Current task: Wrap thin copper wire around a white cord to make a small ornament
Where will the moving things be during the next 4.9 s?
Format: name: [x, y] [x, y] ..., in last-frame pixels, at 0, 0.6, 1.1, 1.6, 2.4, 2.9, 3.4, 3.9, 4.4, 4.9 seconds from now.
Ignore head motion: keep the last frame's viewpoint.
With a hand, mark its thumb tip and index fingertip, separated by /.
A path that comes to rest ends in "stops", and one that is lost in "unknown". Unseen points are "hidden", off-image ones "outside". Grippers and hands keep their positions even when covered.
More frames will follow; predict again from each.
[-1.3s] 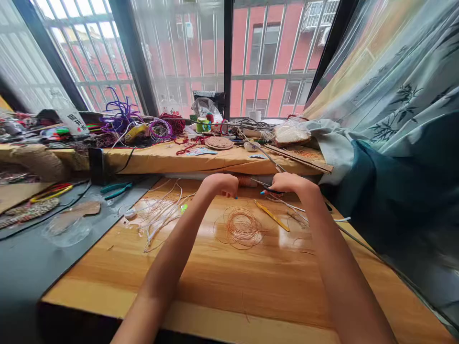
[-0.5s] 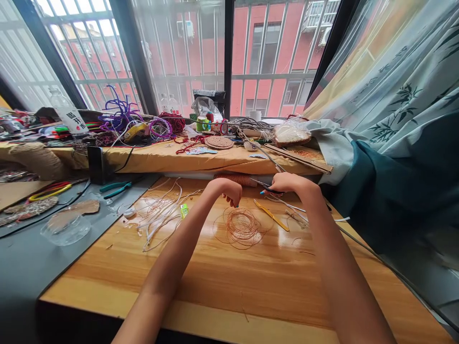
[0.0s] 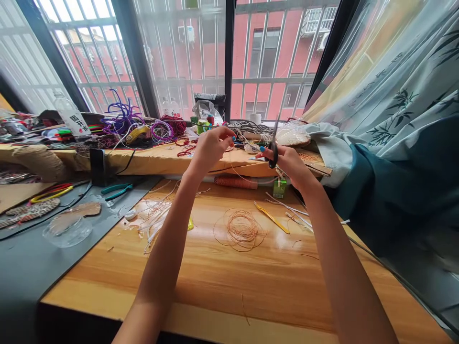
black-handled scissors: [274, 145] [270, 145] [290, 146] [288, 153] [276, 160] [271, 175] [263, 183] [243, 188] [243, 192] [243, 193]
left hand: [231, 139]/[236, 138] [251, 158]/[252, 163] [233, 202]/[236, 204] [239, 192]/[231, 189] [240, 189]/[239, 190] [243, 173]/[243, 177] [239, 117]/[251, 120] [229, 113]/[242, 114] [223, 110]/[237, 114] [219, 107]/[233, 110]
right hand: [263, 148]/[258, 158] [255, 151]/[254, 155] [273, 152]/[275, 158] [275, 163]/[280, 164] [271, 170]/[278, 171] [271, 185]/[280, 185] [266, 190]/[272, 185] [248, 190]/[251, 188] [245, 194]/[251, 191] [245, 194]/[250, 192]

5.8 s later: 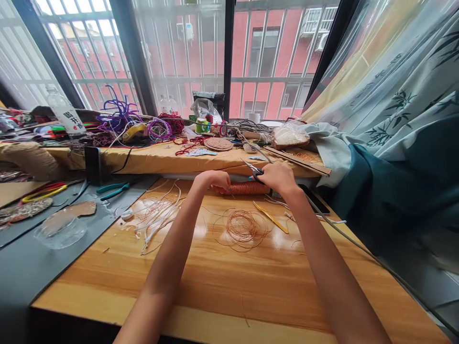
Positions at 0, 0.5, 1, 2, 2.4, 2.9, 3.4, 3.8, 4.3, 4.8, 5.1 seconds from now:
black-handled scissors: [256, 172] [254, 176] [253, 178] [251, 181] [248, 185] [237, 188] [235, 188] [235, 190] [233, 189] [232, 189] [229, 190]
spool of copper wire: [242, 189] [240, 182] [238, 182] [225, 179] stops
left hand: [227, 191]/[226, 196] [225, 187]/[227, 187] [227, 187]/[223, 182] [230, 149]/[227, 154] [236, 125]/[239, 130] [241, 126]/[246, 132] [237, 128]/[241, 131] [236, 126]/[240, 130] [244, 133]/[247, 141] [240, 130]/[244, 138] [239, 130]/[240, 140]
right hand: [253, 176]/[264, 177] [253, 180]/[263, 182] [259, 184]/[261, 183] [255, 187]/[259, 186] [251, 191]/[256, 186] [241, 190]/[245, 188] [238, 191]/[243, 189] [238, 191]/[242, 192] [236, 192]/[241, 191] [234, 192]/[240, 192] [230, 194]/[238, 195]

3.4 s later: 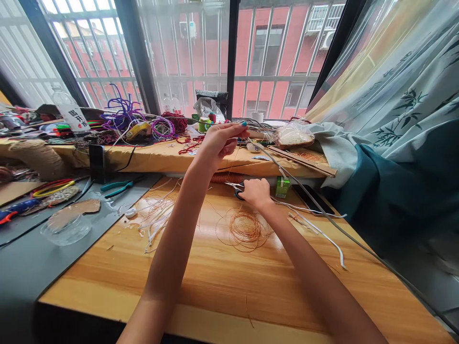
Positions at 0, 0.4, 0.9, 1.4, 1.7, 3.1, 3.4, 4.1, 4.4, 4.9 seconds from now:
black-handled scissors: [238, 188] [238, 190] [236, 189] [235, 188] [232, 190] [247, 152] stops
loose coil of thin copper wire: [245, 228] [245, 228] [245, 228] [245, 228] [245, 228] [245, 228] [239, 228] [241, 224] stops
left hand: [243, 127]/[247, 130] [242, 125]/[246, 129] [251, 132]/[254, 140] [248, 128]/[251, 137] [246, 128]/[247, 139] [216, 200]/[216, 198] [228, 199]/[230, 196] [231, 250]/[229, 231] [215, 273]/[214, 243] [219, 227]/[217, 222]
right hand: [241, 191]/[246, 189] [242, 191]/[246, 191] [239, 192]/[245, 191] [237, 192]/[244, 192] [233, 194]/[241, 195] [253, 196]/[252, 192] [261, 233]/[251, 210] [256, 234]/[251, 213] [253, 240]/[251, 218] [251, 241]/[250, 216]

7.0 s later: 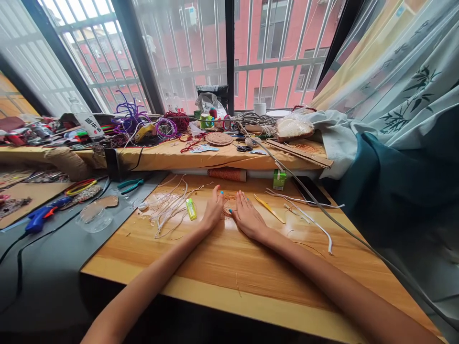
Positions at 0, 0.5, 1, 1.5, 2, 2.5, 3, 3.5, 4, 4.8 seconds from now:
black-handled scissors: [244, 148] [237, 150] [223, 185] [225, 220] [222, 224] [223, 250] [227, 252] stops
loose coil of thin copper wire: [229, 204] [234, 196] [228, 195] stops
white cord: [173, 205] [173, 205] [171, 190] [170, 176] [150, 209] [121, 256] [178, 248] [235, 239] [244, 227] [245, 232]
left hand: [221, 193]/[219, 186] [240, 206]/[242, 196] [193, 192]/[194, 194] [156, 178]/[157, 182] [141, 142]/[144, 141] [166, 239]/[156, 220] [164, 194]/[167, 191] [214, 256]/[218, 258] [177, 211]/[171, 193] [164, 189]/[164, 187]
right hand: [232, 210]/[236, 195] [235, 155]/[235, 153] [235, 202]/[228, 198] [239, 233]/[234, 225] [232, 224]/[226, 213] [235, 255]/[233, 247] [246, 268]/[239, 251] [221, 236]/[214, 244] [232, 223]/[227, 237] [234, 229]/[231, 243]

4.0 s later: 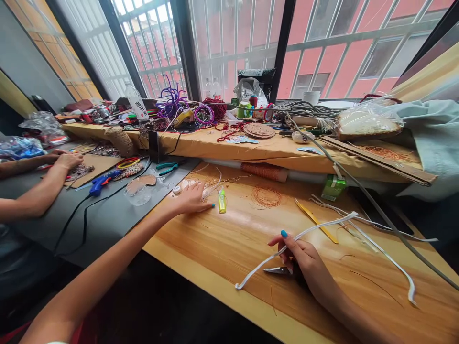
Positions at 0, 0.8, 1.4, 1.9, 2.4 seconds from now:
left hand: [210, 202]/[205, 182] [199, 177]/[199, 175] [197, 172]/[196, 174] [197, 159]/[199, 160] [295, 220]/[308, 199]
right hand: [281, 232]/[269, 246] [281, 240]/[271, 253] [278, 241]/[270, 255] [286, 233]/[275, 240] [290, 214]/[273, 224]

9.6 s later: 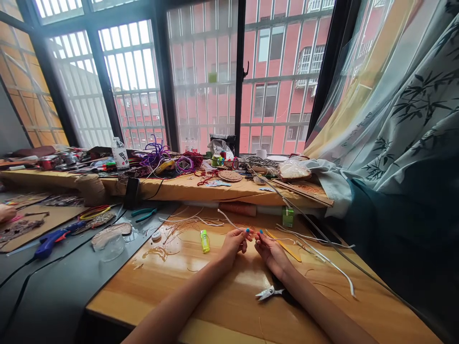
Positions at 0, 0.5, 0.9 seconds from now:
white cord: [247, 234] [243, 224] [254, 232]
left hand: [250, 229]/[254, 233] [244, 225]/[248, 240] [251, 228]/[250, 244]

